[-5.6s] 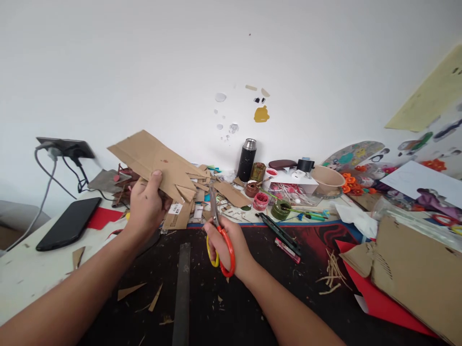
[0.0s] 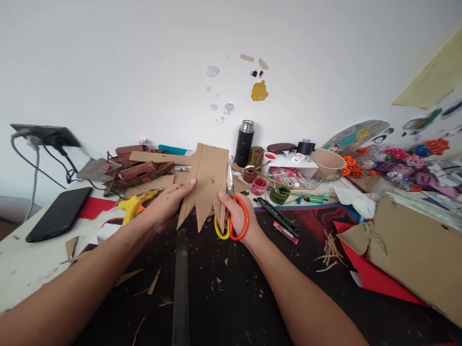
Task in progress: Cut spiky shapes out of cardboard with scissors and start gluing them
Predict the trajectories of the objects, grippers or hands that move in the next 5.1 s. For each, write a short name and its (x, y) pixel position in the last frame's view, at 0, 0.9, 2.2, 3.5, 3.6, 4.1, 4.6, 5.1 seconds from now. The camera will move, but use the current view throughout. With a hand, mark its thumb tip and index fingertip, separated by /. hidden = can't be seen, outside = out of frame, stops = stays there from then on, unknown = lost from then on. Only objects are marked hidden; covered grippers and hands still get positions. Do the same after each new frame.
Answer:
spiky brown cardboard piece: (207, 183) (220, 177) (215, 178) (202, 189) (204, 190) (207, 198) (158, 168) (142, 160)
scissors with red and yellow handles: (231, 198) (238, 196) (234, 198) (227, 219) (226, 221) (220, 234) (210, 222) (196, 233)
left hand: (200, 180)/(201, 193) (214, 193)/(205, 197) (202, 200)/(199, 199) (203, 186)/(205, 188) (204, 187)/(207, 189) (203, 181)/(203, 185) (143, 152)/(139, 152) (128, 143)/(121, 142)
right hand: (217, 190)/(224, 205) (229, 184)/(229, 198) (224, 187)/(226, 204) (214, 194)/(210, 215) (211, 196)/(208, 216) (201, 206)/(203, 225) (205, 202)/(192, 222) (188, 228)/(179, 238)

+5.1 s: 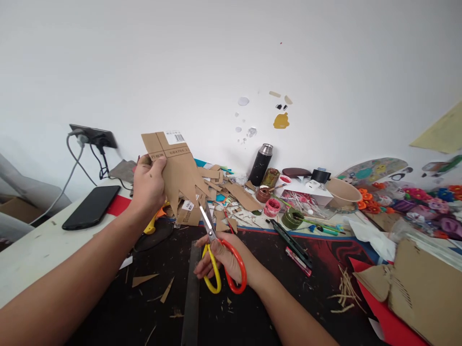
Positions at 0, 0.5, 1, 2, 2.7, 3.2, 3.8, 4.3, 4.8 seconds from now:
spiky brown cardboard piece: (175, 170) (190, 179) (198, 184) (200, 185) (199, 185) (194, 185) (186, 178) stops
scissors with red and yellow handles: (215, 246) (218, 245) (220, 244) (220, 244) (223, 241) (223, 240) (218, 242) stops
left hand: (168, 154)/(163, 153) (186, 165)/(182, 158) (196, 170)/(190, 165) (201, 171)/(195, 165) (196, 172)/(191, 167) (188, 171)/(186, 166) (181, 166)/(178, 161) (179, 166)/(175, 162) (181, 167)/(179, 163)
right hand: (213, 240)/(195, 248) (204, 236)/(202, 247) (202, 234)/(205, 246) (201, 234)/(206, 248) (205, 232)/(217, 247) (205, 235)/(212, 244) (200, 241)/(205, 246) (197, 249)/(202, 248) (204, 244)/(200, 247)

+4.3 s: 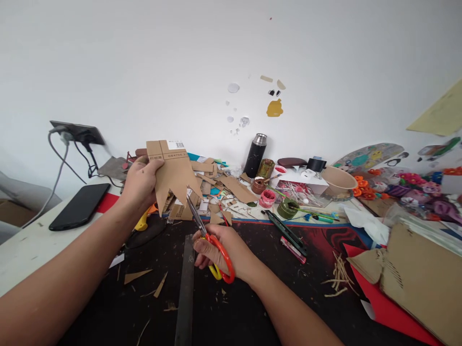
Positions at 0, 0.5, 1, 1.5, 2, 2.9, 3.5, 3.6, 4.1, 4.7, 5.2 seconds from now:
spiky brown cardboard piece: (174, 173) (175, 174) (181, 177) (188, 184) (185, 181) (172, 172) (172, 171) (174, 172) (183, 176) (187, 181) (186, 181)
left hand: (167, 160)/(163, 156) (169, 161)/(167, 157) (178, 164)/(172, 159) (186, 170)/(183, 165) (183, 167)/(182, 162) (166, 159)/(165, 152) (166, 159)/(164, 153) (168, 159)/(166, 155) (177, 163)/(175, 157) (181, 168)/(177, 161) (179, 165)/(179, 161)
right hand: (185, 245)/(194, 242) (193, 239)/(193, 242) (194, 236)/(193, 240) (189, 237)/(194, 243) (192, 234)/(202, 243) (186, 242)/(196, 242) (187, 243)/(193, 240) (187, 241)/(194, 240) (186, 241)/(195, 238) (188, 238)/(196, 238) (186, 242)/(196, 237)

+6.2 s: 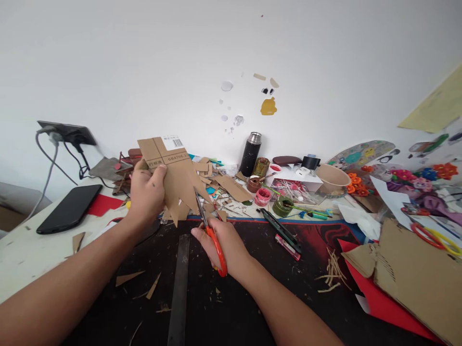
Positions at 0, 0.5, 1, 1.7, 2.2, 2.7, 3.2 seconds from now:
spiky brown cardboard piece: (168, 172) (158, 166) (188, 191) (199, 197) (214, 186) (212, 186) (216, 184)
scissors with red and yellow handles: (209, 232) (206, 236) (221, 219) (225, 219) (230, 218) stops
right hand: (192, 232)/(198, 237) (183, 238)/(193, 241) (208, 207)/(211, 222) (208, 207)/(213, 222) (213, 203)/(220, 214) (209, 206)/(217, 216) (210, 205)/(219, 216)

